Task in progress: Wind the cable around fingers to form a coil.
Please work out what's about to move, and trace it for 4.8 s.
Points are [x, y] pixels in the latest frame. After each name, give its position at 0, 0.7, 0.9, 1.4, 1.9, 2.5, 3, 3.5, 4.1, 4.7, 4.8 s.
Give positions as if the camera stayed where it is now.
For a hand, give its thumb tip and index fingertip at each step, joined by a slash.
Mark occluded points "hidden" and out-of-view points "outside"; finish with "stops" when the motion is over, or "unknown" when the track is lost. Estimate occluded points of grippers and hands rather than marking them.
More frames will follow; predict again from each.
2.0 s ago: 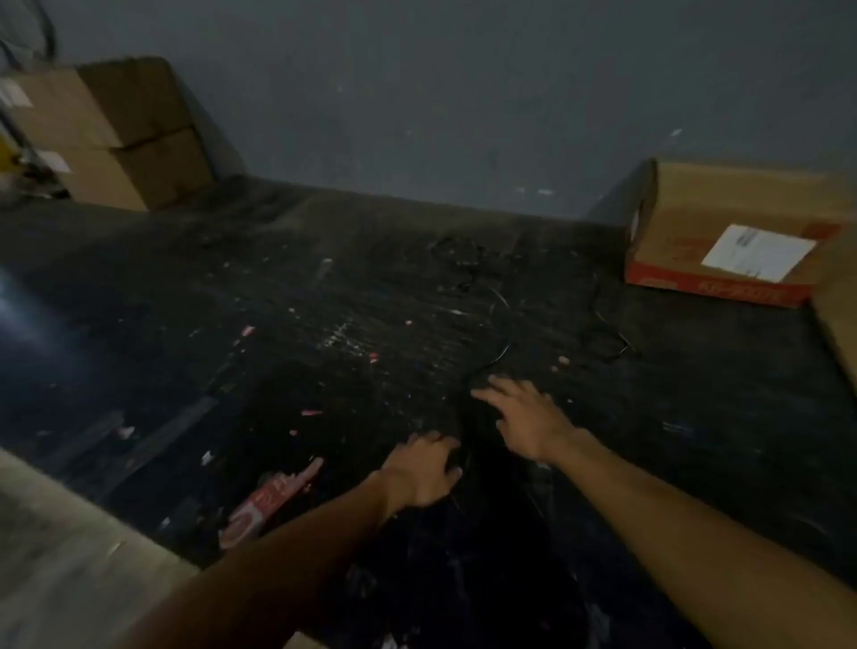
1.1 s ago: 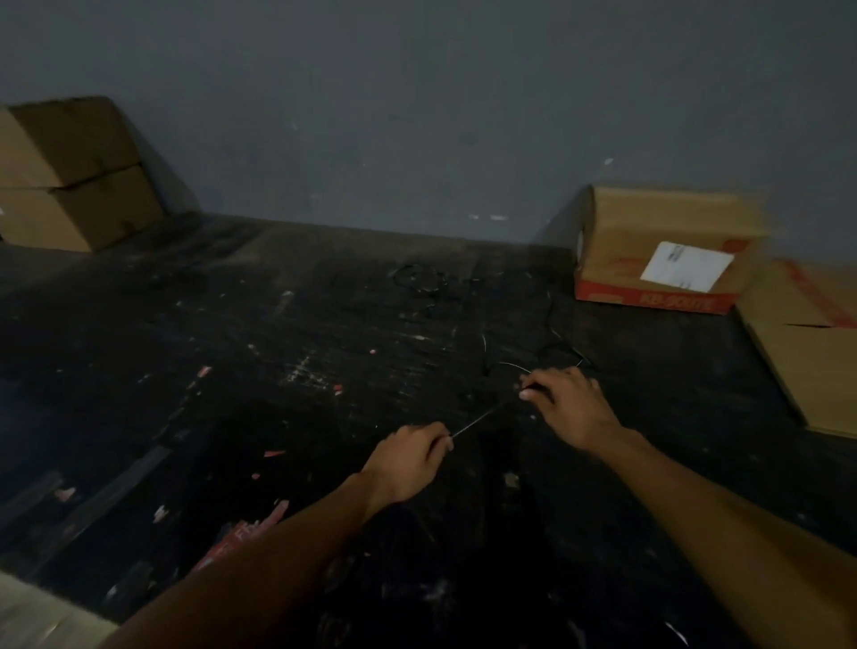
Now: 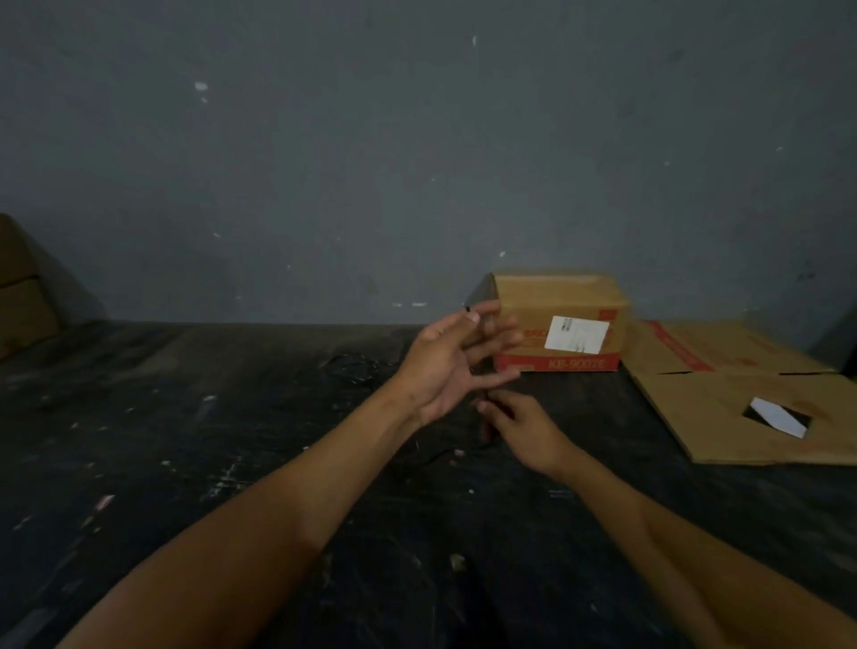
black cable: [475, 395] [480, 385] [478, 381] [496, 394] [466, 358] [430, 378] [448, 382] [438, 373] [404, 345] [414, 373] [414, 381]
left hand: [481, 317]/[504, 308] [459, 350]/[484, 347] [474, 363]/[499, 367] [504, 358]/[536, 370] [473, 284]/[502, 270] [434, 334]/[460, 324] [459, 368]/[489, 364] [455, 320]/[497, 307] [405, 283]/[431, 267] [421, 350]/[448, 344] [428, 363]/[455, 356]
right hand: [480, 404]/[471, 414] [488, 356]/[484, 354] [496, 335]/[497, 332] [543, 348]/[533, 356] [465, 421]/[457, 441] [460, 362]/[457, 360] [485, 302]/[485, 301] [485, 389]/[467, 394] [404, 430]/[393, 438] [450, 298]/[442, 310] [468, 280]/[457, 291]

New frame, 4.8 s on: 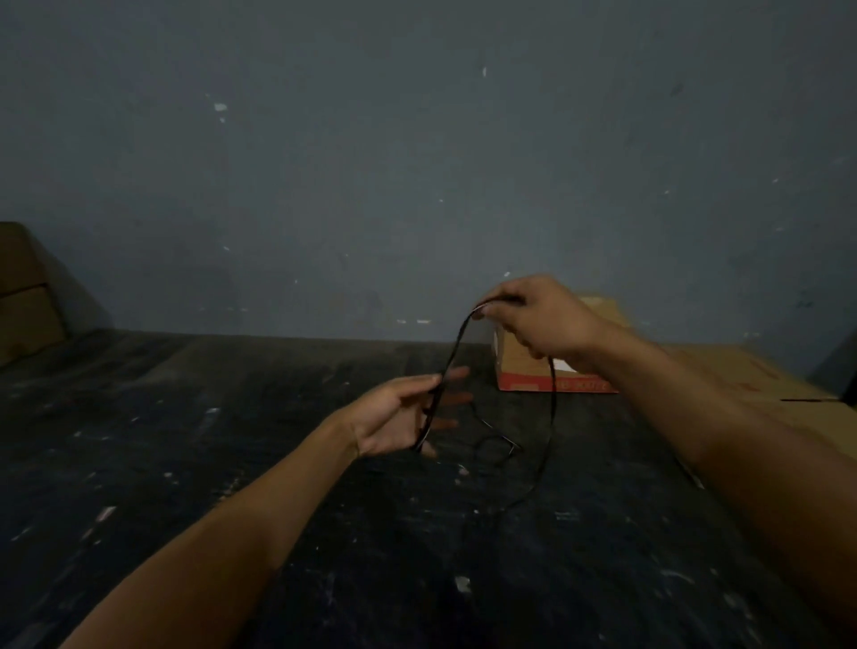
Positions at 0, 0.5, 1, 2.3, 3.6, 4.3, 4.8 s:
black cable: [437, 399] [461, 417] [438, 347] [447, 401] [434, 358] [460, 410] [462, 403]
left hand: [443, 380]/[468, 374] [476, 392]/[513, 391] [435, 304]/[474, 288] [456, 374]/[487, 371] [433, 315]/[459, 303] [469, 383]/[496, 382] [483, 369]/[523, 364]
right hand: [485, 302]/[474, 312] [523, 319]/[504, 322] [482, 388]/[461, 387] [476, 336]/[475, 339] [427, 431]/[425, 446] [467, 338]/[477, 335] [505, 345]/[481, 361]

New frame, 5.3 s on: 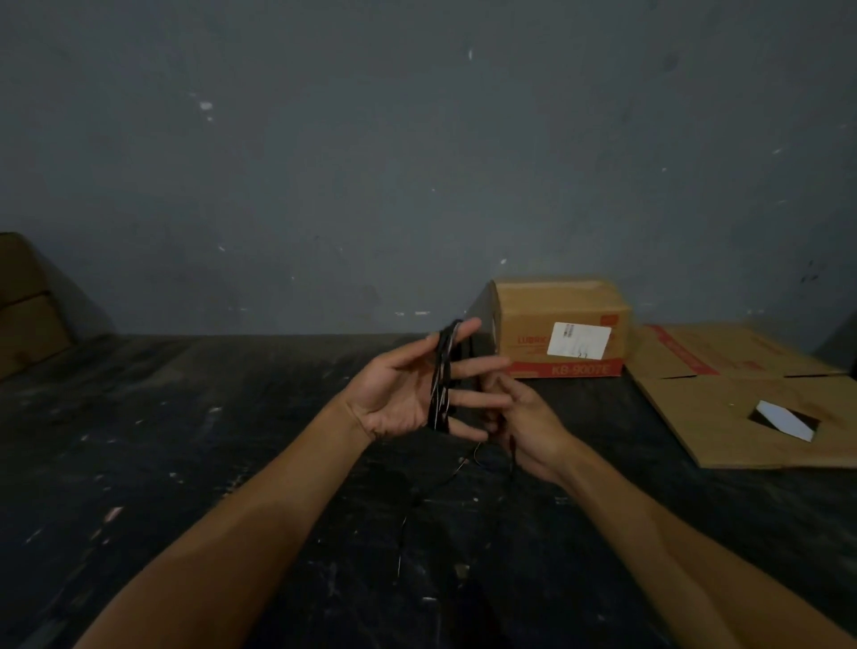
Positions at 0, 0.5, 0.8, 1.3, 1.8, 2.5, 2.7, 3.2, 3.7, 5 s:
black cable: [443, 379] [422, 346] [417, 369] [437, 391] [451, 397] [435, 356] [424, 366] [423, 377] [423, 407] [401, 348]
left hand: [454, 341]/[494, 329] [422, 309]/[448, 294] [416, 332]/[439, 321] [445, 362]/[465, 361] [462, 365]/[499, 356] [439, 319]/[469, 307] [426, 329]/[455, 319] [429, 344]/[455, 335] [436, 376]/[467, 369] [401, 315]/[429, 302]
right hand: [485, 386]/[464, 398] [426, 442]/[407, 445] [426, 415]/[422, 428] [457, 343]/[470, 352] [506, 349]/[495, 361] [415, 450]/[407, 480] [420, 427]/[417, 463] [438, 358]/[443, 385] [467, 273]/[465, 295] [400, 453]/[407, 488]

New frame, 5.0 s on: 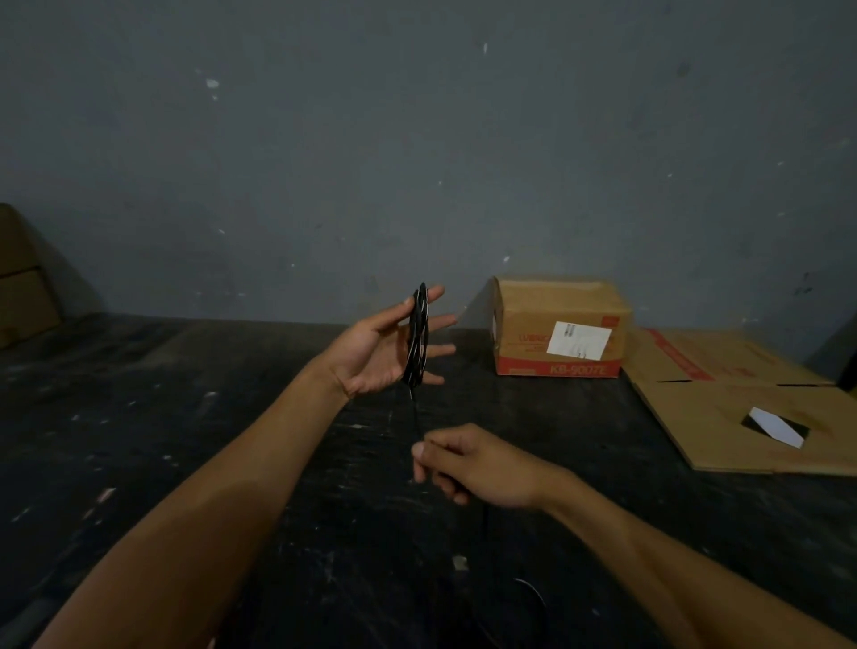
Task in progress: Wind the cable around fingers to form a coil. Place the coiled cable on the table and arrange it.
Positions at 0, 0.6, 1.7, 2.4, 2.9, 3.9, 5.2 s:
black cable: [416, 337] [436, 369] [440, 312] [401, 358] [446, 404] [433, 317] [468, 368]
left hand: [418, 304]/[444, 293] [441, 338]/[469, 336] [440, 275]/[482, 261] [404, 329]/[429, 320] [457, 375]/[488, 372] [415, 286]/[447, 266] [418, 361]/[452, 364]
right hand: [413, 443]/[419, 477] [463, 299]/[475, 334] [445, 445]/[437, 472] [455, 406]/[443, 413] [485, 327]/[481, 332] [462, 381]/[446, 375] [509, 365]/[509, 359]

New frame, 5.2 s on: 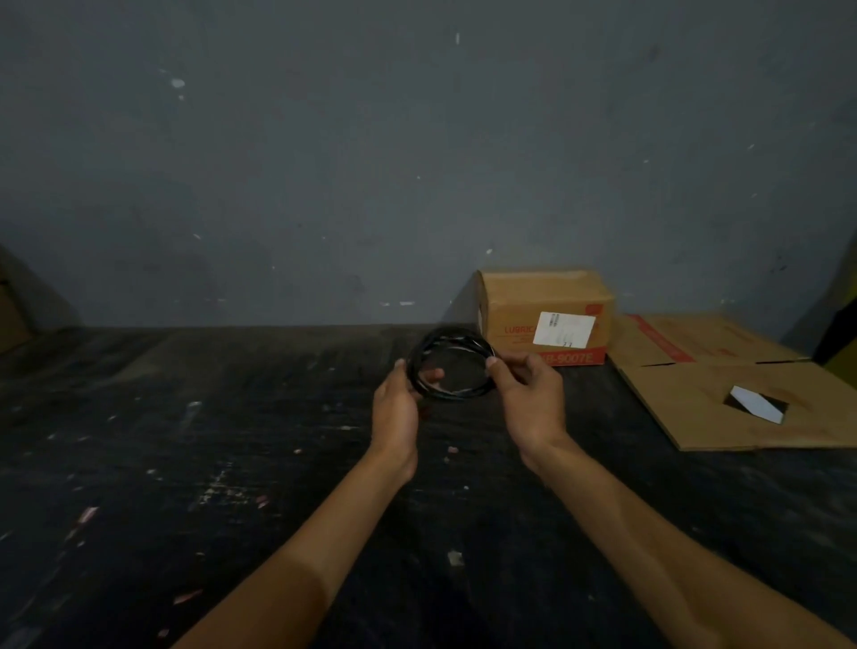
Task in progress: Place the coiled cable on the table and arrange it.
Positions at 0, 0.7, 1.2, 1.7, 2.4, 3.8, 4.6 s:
black cable: [453, 364] [530, 551] [551, 631] outside [506, 584] [492, 535] [499, 533]
black twist tie: hidden outside outside outside [518, 532] [502, 506] [510, 505]
left hand: [402, 360]/[436, 361] [520, 515]/[529, 511] [546, 575]/[548, 590] [522, 594]/[530, 607] [504, 531]/[516, 549] [478, 495]/[484, 517] [482, 498]/[483, 503]
right hand: [493, 359]/[493, 353] [549, 511]/[543, 505] [602, 597]/[596, 594] outside [522, 544]/[512, 526] [492, 530]/[500, 518] [493, 530]/[487, 531]

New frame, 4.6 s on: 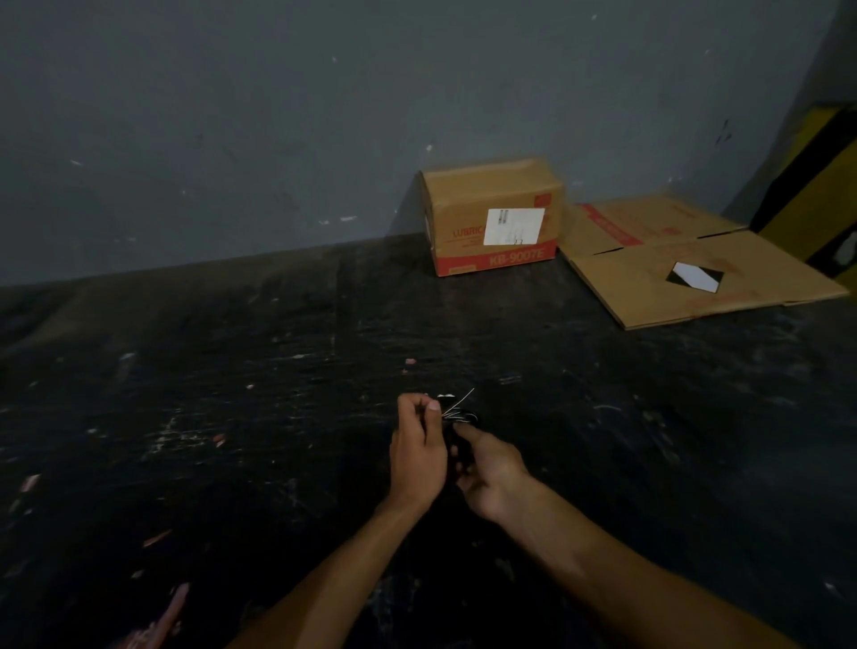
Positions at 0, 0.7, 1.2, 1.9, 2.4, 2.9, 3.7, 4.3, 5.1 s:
black cable: [453, 431] [454, 443] [466, 443] [472, 454] [481, 434] [484, 419] [478, 455] [463, 472] [458, 462]
black twist tie: [458, 404] [463, 422] [468, 413] [479, 431] [486, 416] [509, 388] hidden hidden hidden
black twist tie: [612, 553] [612, 553] [612, 553] [612, 553] [612, 553] [612, 553] [554, 497] [509, 454] [466, 423]
left hand: [433, 402]/[435, 406] [444, 418]/[447, 434] [459, 421]/[459, 433] [466, 431]/[471, 446] [479, 425]/[482, 425] [464, 418]/[469, 418] [469, 430]/[468, 414] [453, 432]/[461, 407] [461, 416]/[479, 432]
right hand: [447, 429]/[442, 431] [455, 450]/[449, 450] [479, 423]/[477, 415] [475, 445]/[469, 430] [497, 412]/[489, 408] [524, 401]/[517, 397] [592, 551]/[599, 515] [516, 460]/[513, 452] [475, 430]/[467, 409]

